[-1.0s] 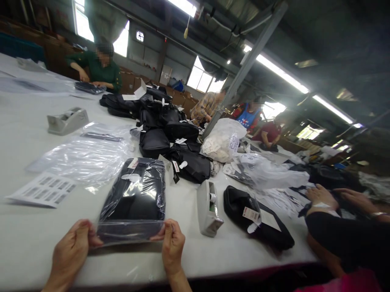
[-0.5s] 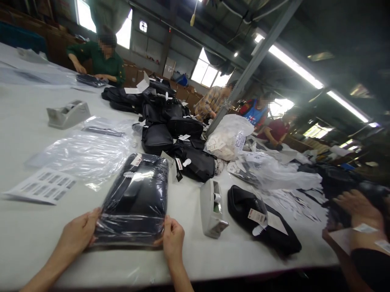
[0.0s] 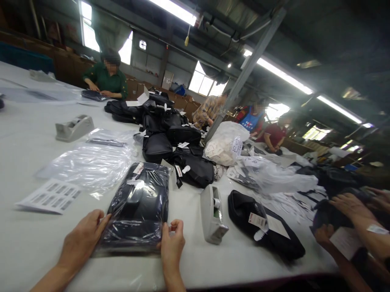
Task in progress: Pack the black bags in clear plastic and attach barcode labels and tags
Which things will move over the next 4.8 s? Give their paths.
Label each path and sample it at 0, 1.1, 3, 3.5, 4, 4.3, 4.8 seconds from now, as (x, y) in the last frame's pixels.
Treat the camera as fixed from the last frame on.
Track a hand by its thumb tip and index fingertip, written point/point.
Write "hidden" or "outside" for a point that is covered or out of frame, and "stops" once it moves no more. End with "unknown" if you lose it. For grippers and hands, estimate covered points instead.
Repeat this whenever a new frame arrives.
right hand: (167, 223)/(171, 225) (179, 223)/(175, 230) unknown

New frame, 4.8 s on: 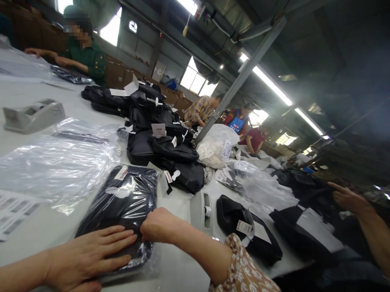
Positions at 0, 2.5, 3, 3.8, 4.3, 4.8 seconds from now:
right hand: (144, 239)/(148, 233) (213, 252)/(211, 264) (179, 243)/(179, 257) (84, 236)/(83, 229) (91, 211)/(94, 212) (134, 204)/(135, 188)

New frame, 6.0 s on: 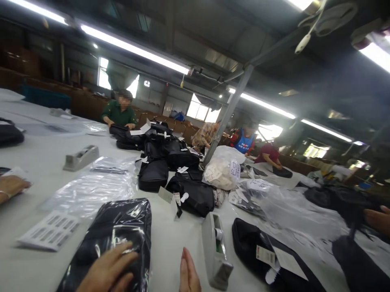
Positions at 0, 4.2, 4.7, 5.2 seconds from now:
black bag in clear plastic: (116, 247) (147, 258) stops
sheet of barcode labels: (51, 230) hidden (43, 258) (56, 237)
small barcode sticker: hidden (106, 285) (109, 276) (151, 237)
right hand: (188, 258)/(184, 247) (120, 270)/(112, 286) (123, 262)/(115, 277) (153, 231)/(154, 239)

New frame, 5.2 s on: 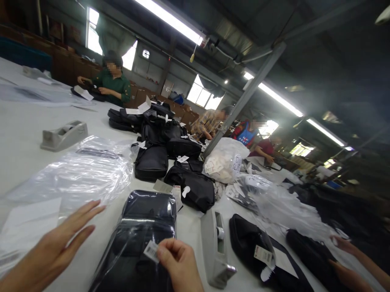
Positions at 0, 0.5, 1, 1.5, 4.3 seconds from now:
small barcode sticker: (152, 251) (154, 203) (153, 203) (155, 202) hidden
left hand: (91, 227)/(100, 208) (149, 259)/(162, 247) unknown
right hand: (157, 247)/(156, 251) (154, 198)/(155, 204) (156, 202)/(154, 203) (157, 201)/(154, 203) unknown

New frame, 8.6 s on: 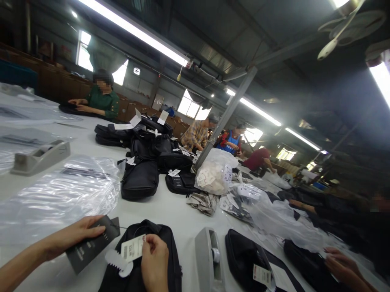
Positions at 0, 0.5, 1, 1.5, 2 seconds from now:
bunch of hang tags: (110, 246) (115, 250) (111, 260) (121, 261) (131, 280)
left hand: (108, 227)/(114, 225) (121, 227)/(126, 227) (121, 239)/(125, 241) unknown
right hand: (145, 242)/(139, 243) (139, 233)/(135, 236) (146, 255)/(153, 254) (142, 257)/(143, 255) (167, 258)/(160, 271)

